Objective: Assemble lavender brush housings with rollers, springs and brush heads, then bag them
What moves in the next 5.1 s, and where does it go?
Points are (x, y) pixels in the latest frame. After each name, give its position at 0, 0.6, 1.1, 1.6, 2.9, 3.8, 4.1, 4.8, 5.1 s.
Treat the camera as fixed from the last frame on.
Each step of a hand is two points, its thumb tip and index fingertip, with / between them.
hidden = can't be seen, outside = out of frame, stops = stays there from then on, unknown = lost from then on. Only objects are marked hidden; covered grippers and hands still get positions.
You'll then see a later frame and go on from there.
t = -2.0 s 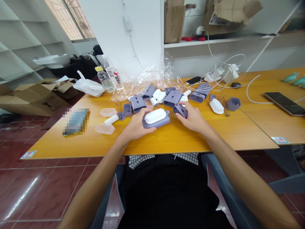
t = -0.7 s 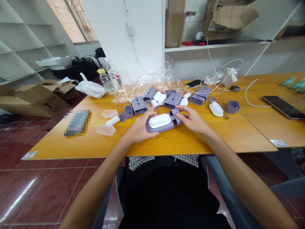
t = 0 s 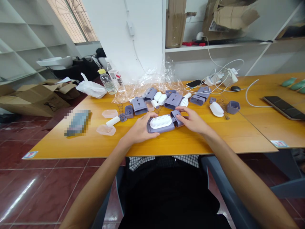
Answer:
lavender housing with white brush head: (161, 124) (161, 124) (161, 124) (161, 124) (162, 126) (164, 126) (165, 127) stops
lavender end cap: (177, 118) (177, 119) (178, 118) (178, 119) (179, 123) (180, 124) (181, 125) stops
left hand: (158, 133)/(158, 117) (158, 133)/(158, 118) (158, 134)/(158, 117) (158, 133)/(157, 117) (160, 135)/(162, 119) (161, 136)/(163, 120) (162, 136)/(165, 120) stops
right hand: (177, 115)/(174, 110) (176, 116)/(174, 110) (177, 115)/(176, 110) (176, 118)/(175, 111) (173, 121)/(172, 116) (176, 111)/(171, 116) (175, 113)/(173, 117) stops

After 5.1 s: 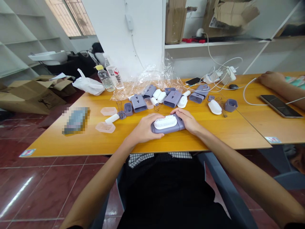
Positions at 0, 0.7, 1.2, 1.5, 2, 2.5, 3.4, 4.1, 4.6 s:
lavender housing with white brush head: (166, 125) (167, 125) (163, 119) (164, 121) (163, 119) (161, 121) (166, 118) stops
lavender end cap: (181, 123) (181, 123) (178, 116) (178, 117) (177, 113) (175, 119) (187, 115) stops
left hand: (162, 135)/(165, 119) (163, 135)/(166, 119) (161, 131)/(158, 112) (160, 131)/(159, 115) (161, 129)/(157, 112) (159, 130)/(158, 115) (147, 128)/(146, 118) stops
right hand: (174, 112)/(172, 115) (175, 113)/(172, 115) (175, 113)/(177, 107) (175, 115)/(176, 109) (171, 118)/(173, 107) (170, 130)/(173, 113) (181, 127)/(181, 115) stops

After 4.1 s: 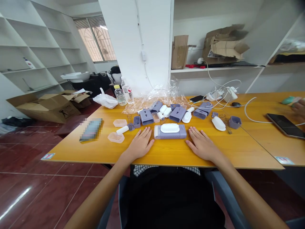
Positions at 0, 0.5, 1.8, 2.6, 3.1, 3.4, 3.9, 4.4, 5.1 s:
clear plastic bag: hidden hidden hidden (153, 115) (148, 124) (154, 132) (164, 144) (166, 147) (169, 141)
left hand: (153, 140)/(153, 131) (154, 140)/(153, 131) (154, 109)/(148, 99) (144, 129)/(142, 113) (140, 140)/(139, 128) (137, 144)/(140, 135) (141, 145)/(145, 138) (134, 137)/(134, 133) (139, 142)/(136, 131)
right hand: (186, 140)/(186, 129) (186, 141)/(186, 129) (188, 140)/(187, 126) (193, 136)/(190, 124) (193, 136)/(191, 125) (196, 134)/(195, 123) (189, 143)/(189, 135) (188, 140)/(189, 139) (192, 135)/(194, 136)

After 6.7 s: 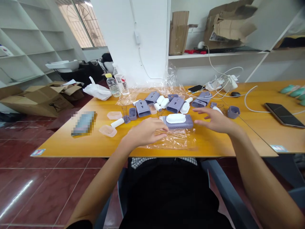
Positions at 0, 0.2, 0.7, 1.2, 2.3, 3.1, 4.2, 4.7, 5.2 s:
lavender housing with white brush head: (176, 121) (175, 121) (210, 119) (203, 127) (184, 132) (168, 132) (162, 134) (162, 133) (153, 132)
lavender end cap: (190, 121) (189, 121) (230, 124) (222, 127) (200, 131) (181, 133) (170, 133) (169, 132) (166, 133)
clear plastic bag: (169, 139) (167, 140) (166, 133) (161, 131) (159, 134) (156, 136) stops
left hand: (167, 135)/(169, 135) (167, 134)/(169, 135) (165, 129)/(167, 129) (162, 125)/(166, 125) (171, 130)/(171, 128) (172, 138)/(174, 121) (167, 143)/(172, 124) (168, 142)/(172, 122) (148, 139)/(151, 120)
right hand: (193, 123)/(190, 112) (184, 129)/(182, 115) (219, 130)/(221, 114) (213, 134)/(212, 119) (193, 139)/(191, 123) (176, 142)/(179, 130) (175, 138)/(177, 136) (173, 137)/(179, 136) (178, 141)/(170, 140)

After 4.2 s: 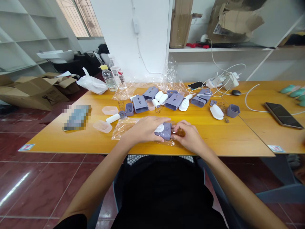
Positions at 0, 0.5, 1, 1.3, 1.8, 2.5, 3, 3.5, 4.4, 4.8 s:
lavender housing with white brush head: (160, 130) (159, 130) (150, 129) (147, 128) (142, 126) (141, 130) (157, 128) (163, 133) (171, 138) (164, 133)
lavender end cap: (168, 130) (167, 129) (163, 130) (160, 129) (153, 126) (157, 129) (173, 128) (175, 125) (175, 119) (167, 115)
clear plastic bag: (153, 135) (154, 133) (152, 133) (152, 132) (149, 130) (148, 132) (164, 130) (168, 131) (169, 133) (165, 129)
left hand: (164, 141)/(170, 121) (165, 140)/(170, 119) (144, 135)/(148, 116) (146, 135)/(149, 117) (145, 132)/(147, 115) (132, 140)/(131, 122) (151, 138)/(153, 120) (150, 140)/(150, 126) (164, 112)/(160, 114) (161, 107)/(159, 110)
right hand: (172, 135)/(175, 134) (170, 134)/(177, 134) (176, 139)/(167, 137) (174, 137)/(160, 133) (168, 134)/(155, 131) (180, 138)/(180, 142) (185, 135)/(186, 130) (201, 118)/(203, 114) (185, 113)/(194, 109) (175, 114)/(179, 108)

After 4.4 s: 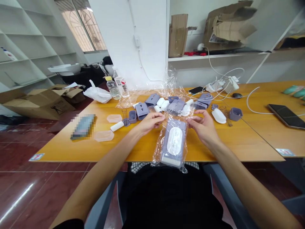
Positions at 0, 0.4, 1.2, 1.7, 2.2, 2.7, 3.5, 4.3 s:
lavender housing with white brush head: (174, 143) (167, 139) (170, 149) (171, 149) (172, 148) stops
lavender end cap: (177, 125) (169, 121) (172, 129) stops
clear plastic bag: (173, 139) (167, 134) (171, 142) (171, 143) (172, 142) (174, 145) (174, 148) (174, 149)
right hand: (186, 118)/(195, 114) (177, 120)/(181, 113) (180, 123)/(182, 122) (181, 123)/(186, 122) (180, 123)/(180, 121) (180, 120)/(183, 122) (186, 126)/(189, 127) (187, 127)/(182, 130)

